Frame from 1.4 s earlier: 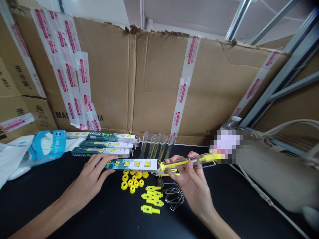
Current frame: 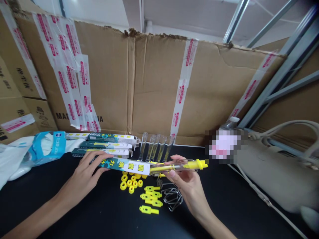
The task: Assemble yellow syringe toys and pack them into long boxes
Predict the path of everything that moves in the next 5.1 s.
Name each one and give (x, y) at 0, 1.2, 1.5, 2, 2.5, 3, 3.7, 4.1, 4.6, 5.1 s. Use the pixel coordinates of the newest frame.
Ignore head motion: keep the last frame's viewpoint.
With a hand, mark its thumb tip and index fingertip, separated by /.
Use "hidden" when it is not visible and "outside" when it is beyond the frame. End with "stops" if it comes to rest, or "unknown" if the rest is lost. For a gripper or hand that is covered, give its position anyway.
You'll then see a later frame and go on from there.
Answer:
long teal and white box: (121, 165) (124, 165) (122, 165) (124, 166) (125, 168) (127, 168) (127, 169) (126, 168) (126, 171) (127, 170)
assembled yellow and clear syringe toy: (175, 167) (162, 172) (158, 173) (159, 170) (158, 173) hidden hidden hidden hidden hidden
left hand: (108, 165)/(112, 157) (111, 167)/(115, 158) (110, 166)/(114, 158) (110, 167)/(115, 157) (107, 167)/(115, 159) (111, 168)/(117, 161) (111, 171)/(119, 162) (113, 170)/(118, 161) (113, 173)/(121, 164) (112, 172)/(119, 163)
right hand: (170, 170)/(172, 158) (160, 174)/(161, 162) (160, 175)/(160, 172) (162, 171)/(161, 169) (158, 173)/(158, 167) (166, 171)/(158, 170) (162, 172)/(164, 162) (162, 174)/(157, 165) (161, 175)/(158, 166) (159, 173)/(161, 165)

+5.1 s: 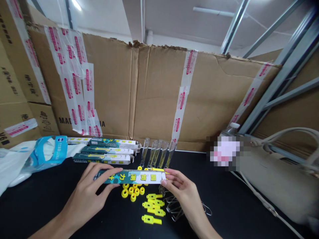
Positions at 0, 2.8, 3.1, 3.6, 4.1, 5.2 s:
long teal and white box: (130, 177) (72, 188) (73, 186) (75, 183) (63, 195) (63, 195)
yellow plunger rod with metal spring: hidden (169, 184) (169, 184) (169, 184) (170, 182) (160, 187)
left hand: (114, 179)/(122, 170) (67, 197)/(66, 187) unknown
right hand: (162, 180)/(163, 171) (160, 208)/(148, 204) (166, 200)/(156, 193) (184, 172)/(177, 169) (174, 182)/(172, 181) (169, 190)/(158, 182)

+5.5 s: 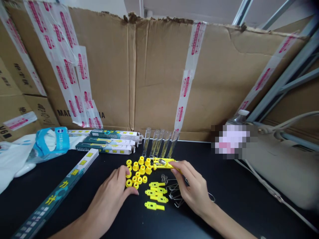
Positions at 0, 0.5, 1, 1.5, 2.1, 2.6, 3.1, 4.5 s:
yellow plunger rod with metal spring: (173, 167) (175, 169) (170, 179) (160, 184) (157, 188) (155, 188) (146, 182) (138, 178)
yellow ring cap: (129, 183) (128, 180) (141, 182) (142, 187) (146, 196) (146, 196) (143, 187) (137, 171)
left hand: (130, 186)/(129, 179) (128, 182)/(130, 182) (140, 184)/(146, 176) (143, 189)/(147, 183) (148, 203)/(149, 197) (147, 204)/(151, 192) (146, 194)/(144, 173) (140, 179)/(136, 173)
right hand: (176, 171)/(169, 167) (175, 172)/(170, 168) (167, 182)/(165, 181) (160, 187)/(158, 183) (152, 193)/(154, 186) (161, 185)/(159, 179) (181, 166)/(175, 164) (194, 187)/(201, 183)

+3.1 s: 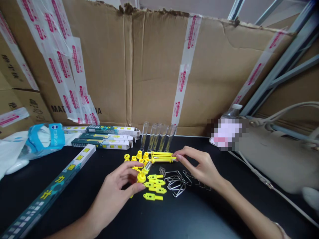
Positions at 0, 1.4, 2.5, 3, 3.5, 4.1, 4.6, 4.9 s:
yellow plunger rod with metal spring: (144, 173) (135, 170) (135, 173) (130, 167) (130, 170) (141, 180) (141, 184) (142, 185)
yellow ring cap: (142, 178) (135, 163) (129, 162) (122, 161) (123, 162) (140, 165) (139, 170) (140, 171)
metal wire S-hook: (187, 178) (191, 175) (146, 196) (148, 184) (150, 185) (146, 203) (147, 205) (145, 206)
left hand: (144, 184)/(141, 166) (138, 171)/(134, 166) (142, 171)/(136, 168) (138, 166)/(135, 166) (139, 167)/(133, 172) (148, 174)/(141, 184) (147, 175)/(140, 187) (148, 176)/(141, 188)
right hand: (178, 157)/(173, 156) (191, 177)/(197, 173) (149, 190)/(152, 191) (151, 188)/(149, 186) (158, 188)/(149, 186) (151, 209)/(151, 210) (155, 207)/(154, 211) (153, 209)/(153, 211)

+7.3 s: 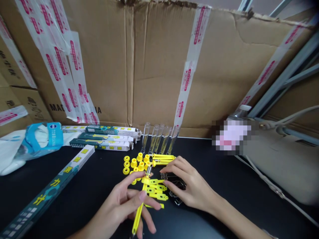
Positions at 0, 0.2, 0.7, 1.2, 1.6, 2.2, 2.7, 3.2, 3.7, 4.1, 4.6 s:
yellow plunger rod with metal spring: (142, 199) (140, 201) (129, 195) (130, 194) (139, 192) (136, 195) (132, 205) (133, 208) (131, 207) stops
yellow ring cap: (147, 181) (145, 184) hidden hidden hidden hidden (132, 204) (133, 208) hidden hidden hidden
metal wire S-hook: hidden (128, 237) (122, 233) (130, 231) (128, 232) hidden hidden hidden hidden hidden hidden
flat yellow slotted tab: (157, 206) (157, 206) (157, 206) (153, 206) (159, 184) (161, 188) (160, 200) (157, 219) (155, 201) (152, 191) (156, 194)
left hand: (150, 189)/(149, 174) (148, 190)/(151, 179) (140, 172)/(145, 173) (144, 176)/(143, 175) (148, 188)/(150, 189) (147, 188)/(143, 192) (142, 195)/(140, 205) (143, 200)/(142, 208) (137, 199)/(139, 208) (135, 198)/(140, 207) (135, 198)/(141, 205)
right hand: (167, 180)/(163, 174) (166, 183)/(164, 178) (167, 183)/(166, 181) (157, 223)/(154, 205) (167, 191)/(158, 184) (162, 187)/(158, 193) (159, 200)/(158, 207) (157, 216)/(152, 221) (157, 202)/(150, 204) (156, 195)/(151, 194) (159, 197)/(150, 195)

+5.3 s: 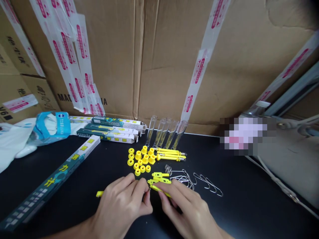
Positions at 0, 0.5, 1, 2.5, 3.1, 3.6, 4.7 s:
yellow plunger rod with metal spring: (101, 194) (100, 195) (101, 193) (103, 193) (138, 189) (139, 185) (131, 185)
flat yellow slotted tab: (159, 189) (158, 189) (156, 187) (160, 189) (159, 187) (167, 183) (169, 190)
left hand: (141, 185)/(143, 196) (143, 183)/(143, 199) (142, 182)/(145, 192) (136, 187)/(142, 194) (145, 179)/(148, 189) (147, 180)/(153, 185) (147, 176)/(150, 173)
right hand: (160, 195)/(152, 187) (161, 195)/(152, 188) (162, 192)/(152, 186) (163, 192)/(154, 191) (161, 182)/(150, 185) (167, 179)/(155, 180) (168, 182)/(151, 173)

